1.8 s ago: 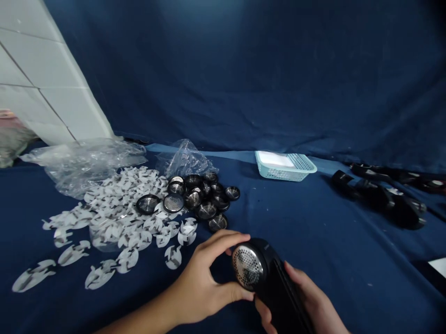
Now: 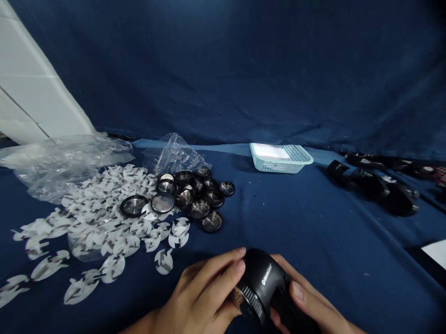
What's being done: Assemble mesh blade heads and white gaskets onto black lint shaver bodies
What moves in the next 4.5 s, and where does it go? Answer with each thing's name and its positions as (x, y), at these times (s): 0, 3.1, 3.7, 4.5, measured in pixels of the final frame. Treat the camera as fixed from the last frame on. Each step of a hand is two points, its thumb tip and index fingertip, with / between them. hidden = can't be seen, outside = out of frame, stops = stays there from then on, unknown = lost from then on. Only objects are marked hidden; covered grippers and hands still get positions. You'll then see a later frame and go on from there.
black lint shaver with mesh head: (272, 292) (274, 259) (270, 260) (275, 266)
black-rimmed mesh blade head: (162, 203) (154, 187) (178, 171) (182, 165)
left hand: (229, 294)/(246, 271) (161, 196)/(152, 175) (183, 174)/(180, 166) (186, 169)/(186, 162)
right hand: (294, 290)/(259, 270) (276, 240)/(256, 266) (270, 236)/(252, 272) (273, 235)/(252, 273)

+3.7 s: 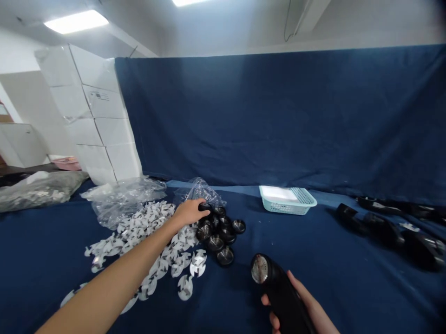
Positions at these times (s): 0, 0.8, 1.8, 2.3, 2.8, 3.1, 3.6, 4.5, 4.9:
black lint shaver with mesh head: (280, 294) (284, 300) (287, 307) (286, 307) (285, 305) (285, 306) (284, 307) stops
left hand: (208, 209)/(205, 202) (210, 205)/(210, 200) (144, 306)/(164, 280) (156, 286)/(171, 258) (153, 284)/(169, 264) (153, 283)/(166, 265) (158, 288)/(167, 264) (164, 271)/(176, 255) (165, 261)/(174, 244)
right hand: (279, 271)/(263, 304) (282, 269)/(263, 303) (283, 278)/(265, 304) (282, 277)/(263, 298) (281, 282)/(268, 296) (280, 283)/(268, 295) (281, 283)/(269, 298) (282, 280)/(267, 304) (281, 281)/(268, 305)

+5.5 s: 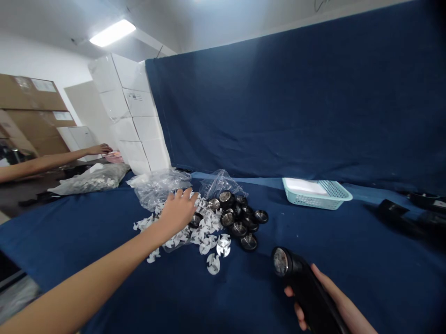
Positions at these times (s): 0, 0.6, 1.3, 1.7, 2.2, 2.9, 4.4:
pile of white gaskets: (178, 227) (177, 220) (177, 217) (177, 216) (176, 215) (176, 219) (174, 215)
left hand: (195, 205)/(198, 195) (224, 275)/(233, 244) (222, 250)/(228, 240) (216, 241)/(223, 231) (212, 231)/(222, 225) (205, 206)/(210, 198) (201, 228)/(199, 232)

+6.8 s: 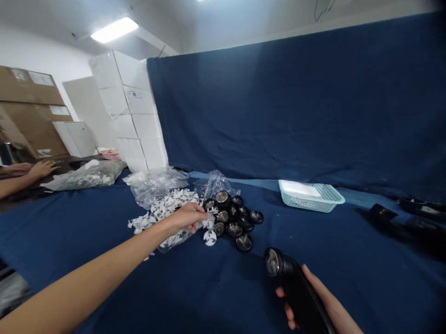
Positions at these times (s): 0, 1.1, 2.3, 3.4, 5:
left hand: (207, 216)/(204, 213) (210, 228)/(206, 224) (215, 222)/(205, 223) (206, 219)/(206, 214) unknown
right hand: (295, 274)/(281, 268) (296, 267)/(281, 292) (298, 266)/(280, 291) (297, 263)/(285, 298) (293, 267)/(280, 296)

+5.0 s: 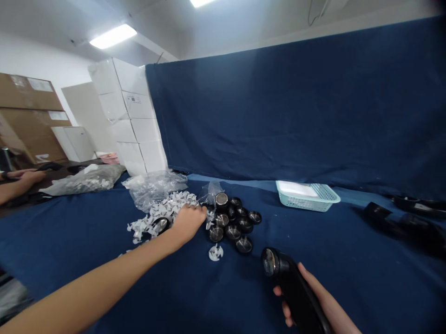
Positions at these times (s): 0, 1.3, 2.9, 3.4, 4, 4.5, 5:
black-rimmed mesh blade head: (160, 225) (160, 225) (160, 225) (160, 225) (159, 229) (199, 209) (218, 210)
black-rimmed mesh blade head: (215, 233) (212, 236) (186, 194) (198, 195) (208, 204) (208, 204) hidden

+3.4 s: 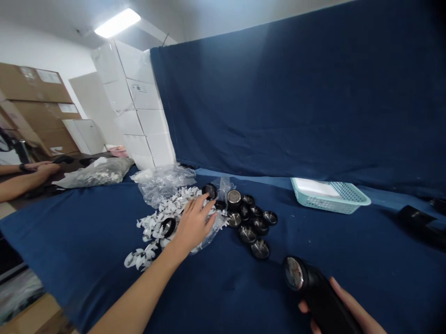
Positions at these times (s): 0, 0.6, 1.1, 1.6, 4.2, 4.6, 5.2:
black lint shaver with mesh head: hidden (323, 300) (336, 312) (333, 302) (340, 299) (348, 314) (331, 291)
black-rimmed mesh blade head: (234, 197) (234, 197) (234, 197) (234, 197) (234, 197) (234, 197) (230, 182)
black-rimmed mesh blade head: (168, 226) (169, 227) (213, 209) (232, 210) hidden hidden hidden
black-rimmed mesh blade head: (209, 192) (220, 202) (220, 202) hidden hidden hidden hidden
left hand: (215, 212)/(216, 203) (175, 229)/(176, 216) (215, 210)/(215, 199) (237, 218)/(232, 216) (247, 256)/(249, 259) (236, 225)/(235, 214) (229, 191)/(231, 180)

